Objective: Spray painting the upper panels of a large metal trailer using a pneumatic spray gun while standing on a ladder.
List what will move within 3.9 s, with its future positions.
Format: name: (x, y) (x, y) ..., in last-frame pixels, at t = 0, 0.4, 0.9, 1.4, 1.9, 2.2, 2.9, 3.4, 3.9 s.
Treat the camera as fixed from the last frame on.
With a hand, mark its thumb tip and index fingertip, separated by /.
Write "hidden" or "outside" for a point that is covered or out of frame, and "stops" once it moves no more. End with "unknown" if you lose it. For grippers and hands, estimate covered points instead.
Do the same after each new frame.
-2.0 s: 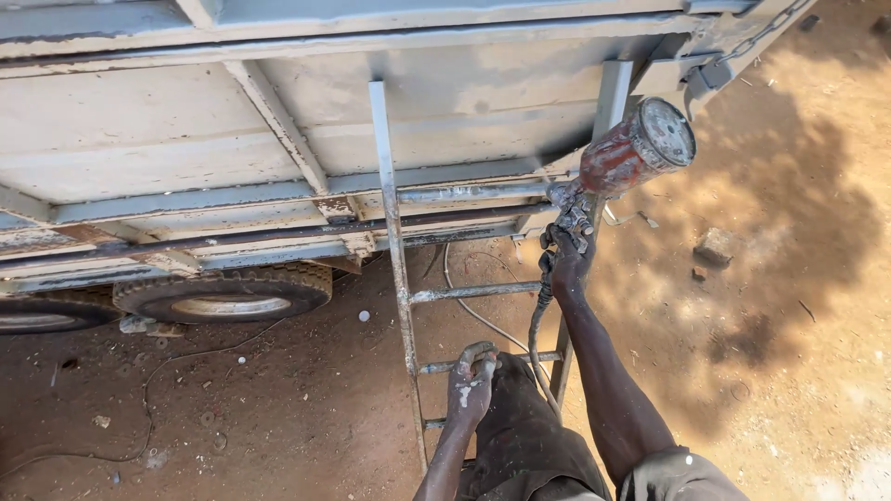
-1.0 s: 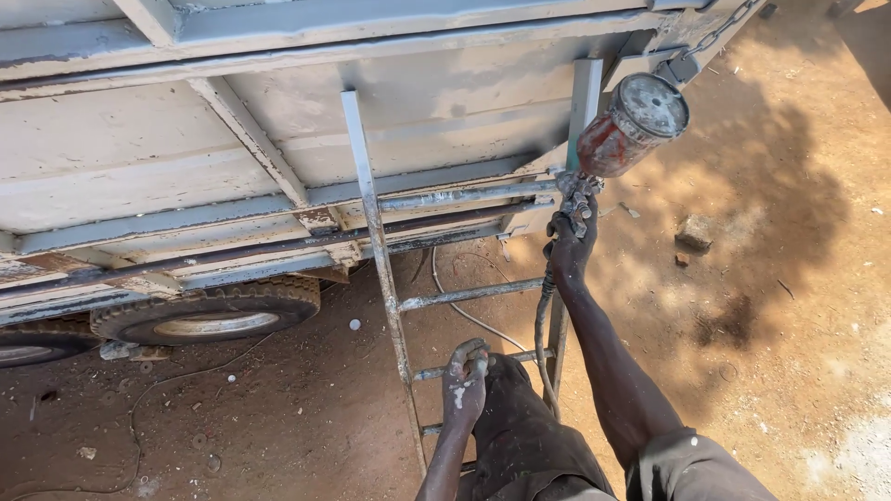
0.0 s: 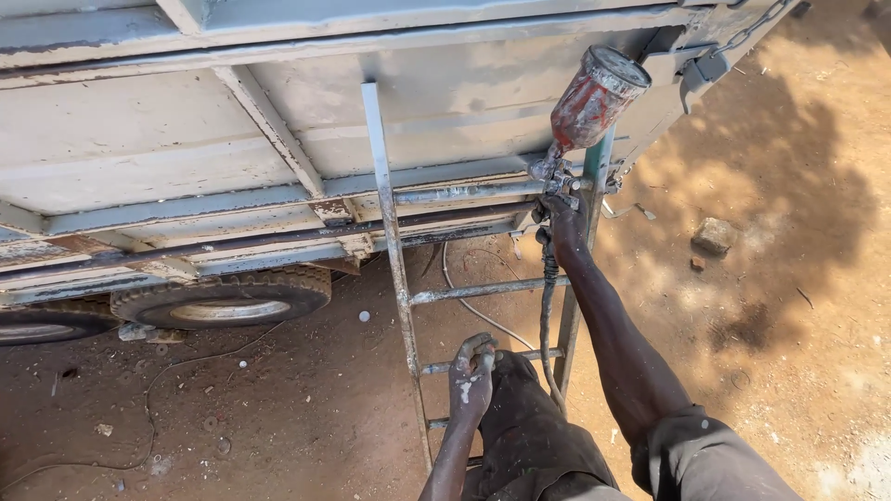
spray gun with red paint cup: (571, 142) (601, 141) (520, 147) (465, 160) (310, 210) (307, 196) (307, 222) (381, 177) (402, 174)
grey air hose: (544, 327) (561, 332) (531, 333) (496, 332) (426, 290) (416, 289) (417, 301) (438, 345) (457, 342)
left hand: (488, 348)/(491, 336) (492, 347)/(497, 336) (478, 348)/(482, 336) (463, 351)/(467, 339) (431, 363)/(414, 343) (409, 390)/(403, 372) (408, 399)/(401, 379) (414, 388)/(411, 370) (432, 376)/(432, 358)
right hand: (562, 210)/(576, 190) (569, 199)/(589, 169) (506, 201)/(511, 176) (460, 220)/(461, 190) (348, 266)/(351, 215) (344, 266)/(351, 214) (329, 271)/(340, 233) (374, 249)/(387, 203) (408, 249)/(415, 219)

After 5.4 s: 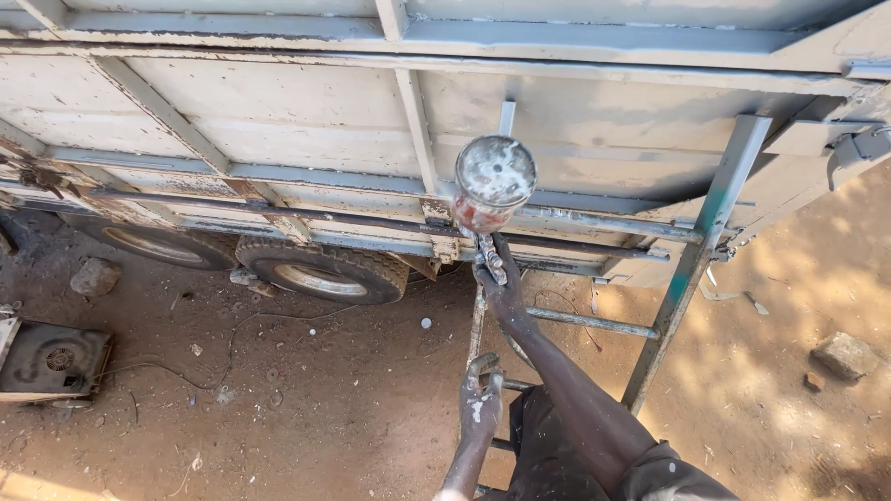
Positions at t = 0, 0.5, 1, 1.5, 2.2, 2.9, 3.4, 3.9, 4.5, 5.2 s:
spray gun with red paint cup: (484, 217) (554, 216) (706, 173) (561, 109) (494, 213) (658, 224) (703, 233) (707, 282) outside (639, 406)
grey air hose: (518, 349) (556, 374) (580, 393) (520, 415) (528, 417) (567, 381) (580, 368) (586, 370) (761, 461) outside
left hand: (496, 368)/(498, 353) (504, 372)/(508, 357) (521, 385)/(524, 369) (480, 398)/(481, 381) (469, 410)/(471, 390) (526, 400)/(529, 384) (541, 397)/(546, 385) (535, 400)/(541, 385) (597, 395)/(593, 373) (483, 481)/(479, 434)
right hand: (477, 268)/(491, 231) (527, 276)/(545, 241) (623, 248)/(670, 217) (497, 209)/(506, 211) (480, 289)/(498, 243) (652, 288)/(704, 248) (693, 295)/(740, 256) (701, 327)/(740, 297) outside (594, 493)/(590, 463)

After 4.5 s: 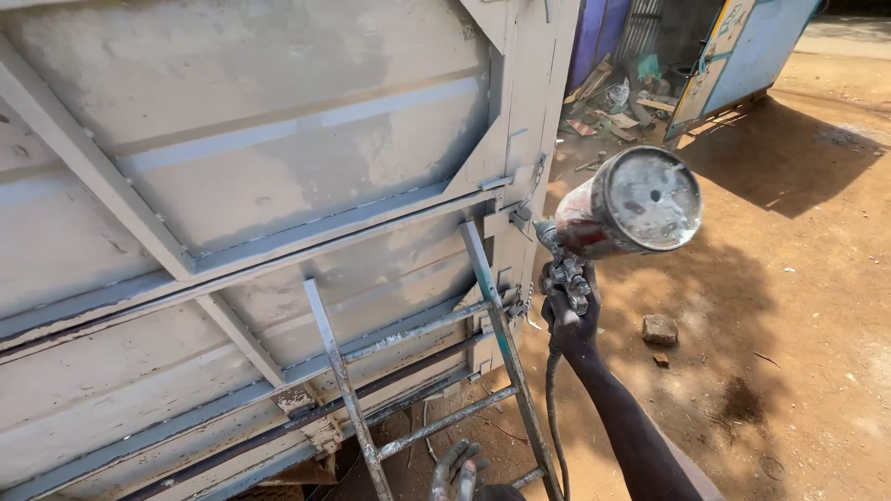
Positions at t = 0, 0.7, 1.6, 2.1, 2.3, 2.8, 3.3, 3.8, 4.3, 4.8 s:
spray gun with red paint cup: (585, 237) (457, 427) hidden hidden hidden outside outside outside outside outside
grey air hose: (551, 415) outside hidden hidden hidden (429, 417) (339, 338) (414, 308) (169, 388) (332, 372)
left hand: (470, 457)/(463, 443) outside unknown
right hand: (550, 289)/(557, 272) outside/(463, 500) unknown

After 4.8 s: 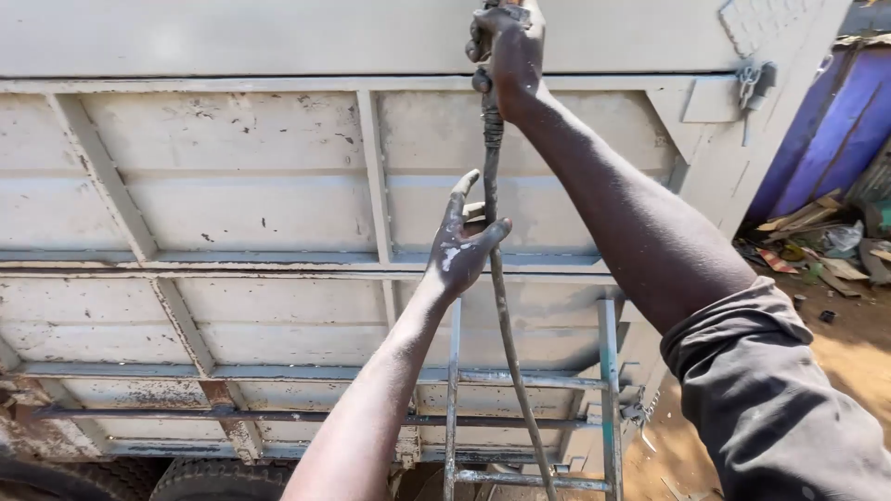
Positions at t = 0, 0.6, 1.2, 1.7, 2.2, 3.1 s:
spray gun with red paint cup: (498, 17) outside outside outside (843, 230) (573, 317)
grey air hose: (504, 323) (756, 369) (743, 316) (794, 412) outside outside
left hand: (506, 222)/(478, 171) (766, 335)/(754, 288) (606, 267)/(600, 238) (600, 287)/(601, 259) (521, 367)/(519, 342) (477, 486)/(478, 476)
right hand: (478, 19)/(486, 25) outside outside outside (810, 275)/(825, 270) (562, 371)/(560, 353)

